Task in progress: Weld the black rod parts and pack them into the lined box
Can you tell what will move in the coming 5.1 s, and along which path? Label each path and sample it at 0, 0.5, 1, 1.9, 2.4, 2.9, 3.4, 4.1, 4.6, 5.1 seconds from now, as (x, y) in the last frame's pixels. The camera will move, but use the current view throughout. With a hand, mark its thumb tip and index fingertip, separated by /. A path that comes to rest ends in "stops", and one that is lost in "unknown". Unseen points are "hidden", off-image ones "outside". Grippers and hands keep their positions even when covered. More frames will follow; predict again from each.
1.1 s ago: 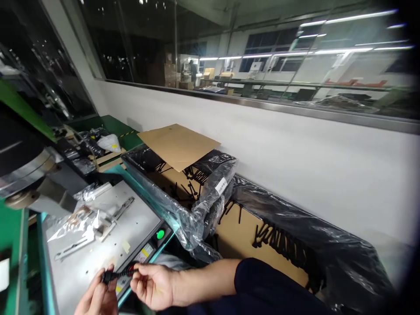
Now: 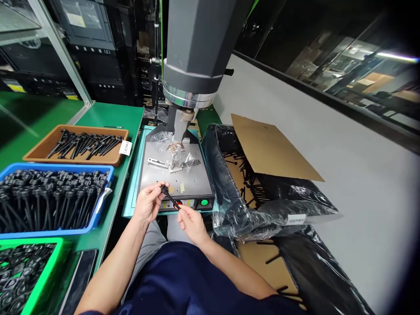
black plastic rod with round head: (171, 198) (171, 199) (175, 200) (188, 184) (187, 159) (180, 151) (179, 152) stops
clear plastic film: (172, 149) (172, 149) (172, 149) (172, 149) (172, 153) (168, 142) (167, 142) (167, 142) (169, 147) (168, 146)
left hand: (161, 188)/(160, 185) (161, 190)/(161, 187) (164, 191)/(162, 192) (184, 182)/(182, 175) (176, 155)/(170, 150) (172, 146)/(167, 141) (171, 145)/(167, 142) (173, 146)/(167, 142) (174, 150)/(170, 144) (172, 153)/(163, 142)
right hand: (180, 209)/(174, 208) (180, 211)/(175, 211) (184, 210)/(178, 211) (186, 173)/(178, 174) (183, 158)/(184, 153) (178, 147)/(178, 143) (180, 145)/(179, 145) (179, 147)/(180, 147) (192, 147)/(194, 150) (193, 149)/(195, 154)

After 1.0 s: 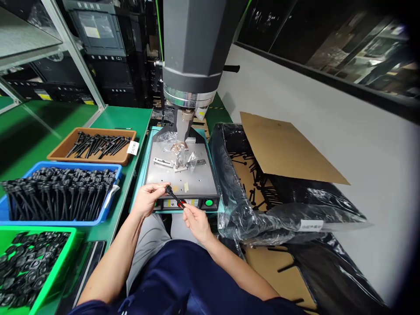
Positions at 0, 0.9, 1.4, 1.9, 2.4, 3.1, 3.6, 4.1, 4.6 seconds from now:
black plastic rod with round head: (175, 198) (189, 183) (189, 158) (183, 150) (182, 151) stops
clear plastic film: (177, 149) (177, 149) (176, 152) (172, 141) (171, 141) (171, 141) (173, 146) stops
left hand: (165, 189)/(164, 190) (186, 181)/(184, 174) (178, 154)/(173, 149) (175, 145)/(171, 141) (174, 145)/(171, 141) (175, 145)/(171, 141) (177, 150)/(173, 143) (175, 152)/(166, 142) (153, 197)/(141, 186)
right hand: (185, 208)/(180, 209) (188, 172)/(181, 173) (186, 157)/(187, 152) (181, 147)/(182, 142) (184, 144)/(182, 145) (183, 147)/(183, 146) (196, 147)/(198, 150) (196, 148)/(199, 153) (214, 198)/(220, 191)

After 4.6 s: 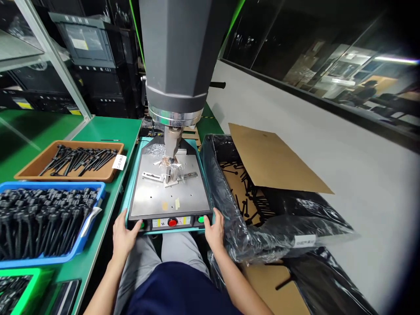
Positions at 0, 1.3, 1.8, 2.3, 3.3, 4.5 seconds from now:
black plastic rod with round head: (170, 169) (170, 169) (170, 172) (169, 172) (171, 202) hidden
left hand: (139, 218)/(127, 206) (165, 171)/(161, 170) (169, 168)/(163, 167) (168, 165)/(163, 164) (155, 184)/(150, 180) outside
right hand: (206, 215)/(212, 207) (201, 206)/(202, 200) (171, 175)/(170, 174) (172, 165)/(172, 157) (170, 196)/(174, 189) (144, 216)/(150, 198)

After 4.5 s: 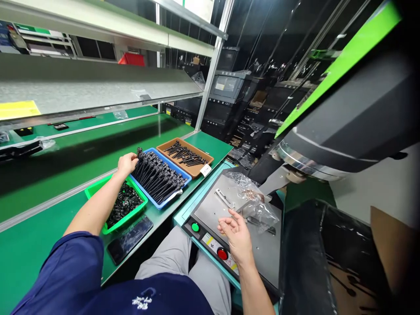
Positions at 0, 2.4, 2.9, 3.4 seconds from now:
right hand: (221, 221)/(229, 211) outside outside outside

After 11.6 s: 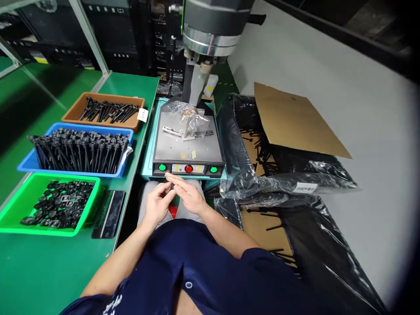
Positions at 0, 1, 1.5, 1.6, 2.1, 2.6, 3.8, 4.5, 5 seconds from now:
black plastic rod with round head: (172, 186) (212, 174) (212, 163) (216, 165) (203, 168) (191, 157) (194, 121) (190, 120) (190, 121)
clear plastic film: (185, 118) (185, 118) (185, 118) (185, 118) (185, 118) (185, 118) (179, 113) (176, 110) (175, 112)
left hand: (176, 190)/(176, 187) (215, 179)/(211, 179) (215, 168)/(214, 166) (219, 168)/(217, 166) (204, 159)/(204, 166) (190, 151)/(190, 150) (179, 116)/(176, 112) (174, 115)/(170, 106) (174, 116)/(169, 107)
right hand: (174, 186)/(165, 178) (219, 174)/(206, 165) (217, 162)/(207, 154) (220, 162)/(209, 155) (207, 163)/(197, 153) (192, 161)/(192, 151) (194, 118)/(195, 113) (191, 107)/(192, 104) (191, 107)/(192, 107)

